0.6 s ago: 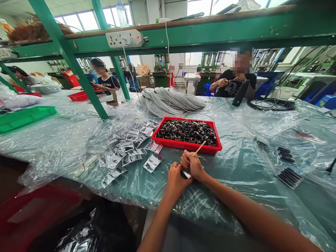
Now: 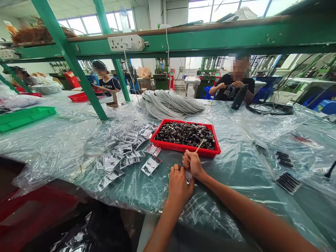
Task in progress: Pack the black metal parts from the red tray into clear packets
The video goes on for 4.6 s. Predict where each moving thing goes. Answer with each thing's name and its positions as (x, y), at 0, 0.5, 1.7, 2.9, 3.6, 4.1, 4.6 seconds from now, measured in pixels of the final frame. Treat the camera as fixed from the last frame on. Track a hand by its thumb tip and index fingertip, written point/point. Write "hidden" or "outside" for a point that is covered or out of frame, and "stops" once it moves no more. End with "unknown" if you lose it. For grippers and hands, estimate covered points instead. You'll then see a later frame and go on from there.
thin wooden stick: (198, 148) (210, 147) (199, 159) stops
clear packet with printed card: (188, 176) (191, 170) (178, 135) (174, 141) (175, 138) stops
left hand: (190, 176)/(186, 171) (194, 178)/(185, 166) (179, 132)/(176, 131) (175, 134)/(174, 132) (172, 133)/(171, 134) (174, 134)/(172, 131) (172, 133)/(170, 132)
right hand: (185, 148)/(191, 161) (198, 145)/(205, 157) (181, 136)/(177, 131) (175, 136)/(175, 138) (184, 132)/(180, 130) (176, 137)/(173, 134) (182, 132)/(179, 132)

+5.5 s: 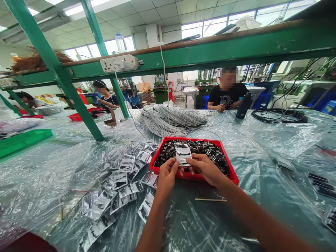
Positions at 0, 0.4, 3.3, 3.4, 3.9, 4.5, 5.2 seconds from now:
thin wooden stick: (212, 200) (212, 200) (212, 200) (212, 200) (212, 200) (211, 188) (190, 186)
clear packet with printed card: (285, 164) (285, 164) (285, 164) (285, 164) (257, 189) (192, 231) (189, 226)
left hand: (180, 162)/(183, 160) (180, 161)/(181, 161) (144, 157)/(139, 157) (142, 158)/(133, 155) (173, 177)/(170, 172) (187, 243)/(184, 215) (189, 237)/(173, 202)
right hand: (186, 159)/(185, 163) (184, 157)/(185, 160) (203, 138)/(201, 135) (242, 139)/(244, 135) (265, 197)/(248, 187) (220, 200)/(221, 205) (172, 202)/(186, 215)

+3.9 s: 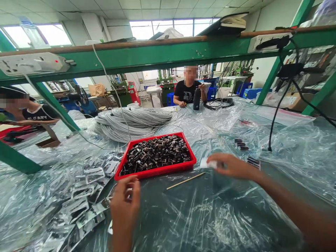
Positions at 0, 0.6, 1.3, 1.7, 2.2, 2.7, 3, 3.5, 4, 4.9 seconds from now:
thin wooden stick: (186, 181) (178, 174) (159, 180) (156, 196) (162, 176) (177, 171) (168, 176) (169, 180) (172, 192) (172, 192)
clear packet with printed card: (208, 163) (166, 222) (163, 220) (166, 213) (163, 221) (167, 214) (168, 215) (165, 210) (150, 163) (142, 163)
left hand: (139, 182)/(136, 177) (164, 235)/(159, 211) (165, 228)/(146, 205) (166, 227)/(148, 206) (168, 220)/(160, 211) (171, 222)/(160, 214) (171, 214)/(163, 208) (173, 216)/(161, 206) (151, 156)/(150, 155) (137, 157)/(137, 157)
right hand: (213, 167)/(203, 164) (184, 183)/(186, 187) (142, 206)/(157, 211) (140, 225)/(158, 227) (147, 196)/(161, 201) (160, 191)/(174, 195) (152, 193)/(166, 199) (177, 187)/(183, 190) (155, 159)/(147, 151) (153, 151)/(147, 151)

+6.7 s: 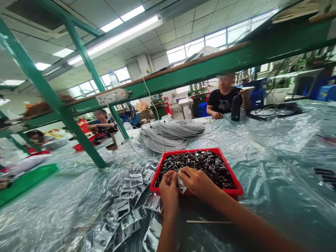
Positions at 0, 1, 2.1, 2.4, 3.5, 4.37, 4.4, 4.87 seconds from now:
clear packet with printed card: (181, 183) (181, 185) (179, 170) (184, 167) (179, 178) (176, 174) (177, 175) (159, 169)
left hand: (177, 171)/(174, 172) (177, 173)/(175, 173) (173, 171)/(171, 167) (176, 171)/(180, 173) (181, 175)/(182, 178) (178, 172)/(181, 175) (178, 172)/(181, 175) (154, 171)/(157, 175)
right hand: (183, 178)/(179, 175) (183, 178)/(180, 181) (182, 168)/(179, 168) (185, 165)/(184, 156) (181, 180)/(180, 177) (185, 178)/(177, 174) (185, 178)/(178, 175) (177, 163)/(174, 161)

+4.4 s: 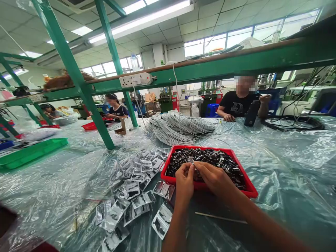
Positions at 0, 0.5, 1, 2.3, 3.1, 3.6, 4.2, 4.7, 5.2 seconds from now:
thin wooden stick: (220, 218) (220, 218) (223, 216) (297, 227) (225, 197) (226, 203) (231, 193) (223, 195) (234, 192)
clear packet with printed card: (193, 167) (173, 158) hidden hidden hidden hidden hidden hidden hidden
clear packet with printed card: hidden hidden outside outside (223, 240) (224, 241) (223, 244) (220, 246) (227, 242)
left hand: (196, 164)/(196, 168) (169, 159)/(170, 164) (154, 163)/(150, 168) outside/(223, 233) (222, 250)/(209, 225) (220, 247)/(210, 233) (224, 249)/(213, 226) (223, 248)/(211, 228) (227, 240)/(217, 224)
right hand: (201, 171)/(194, 166) (194, 155)/(190, 152) (204, 217)/(201, 209) (306, 245)/outside (213, 189)/(215, 210) (207, 209)/(219, 231) (211, 197)/(222, 214) (212, 214)/(228, 227) (214, 196)/(224, 213)

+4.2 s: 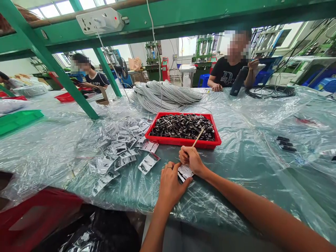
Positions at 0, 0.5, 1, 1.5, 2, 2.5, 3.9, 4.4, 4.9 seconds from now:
thin wooden stick: (196, 141) (190, 144) (199, 142) (188, 133) (180, 156) stops
clear packet with printed card: (185, 172) (183, 173) (189, 171) (183, 166) (170, 143) (160, 125) (157, 124) (160, 129) (157, 131)
left hand: (188, 177)/(183, 166) (187, 177)/(182, 168) (191, 173)/(186, 165) (186, 170)/(179, 164) (168, 138)/(164, 137) (163, 124)/(162, 122) (157, 126)/(154, 126) (159, 127)/(157, 126) (157, 126)/(154, 127)
right hand: (181, 146)/(188, 157) (180, 156)/(190, 163) (184, 145)/(190, 156) (186, 148)/(191, 153) (186, 143)/(179, 142) (166, 126)/(160, 119) (158, 128)/(154, 127) (160, 129)/(159, 128) (159, 131)/(153, 129)

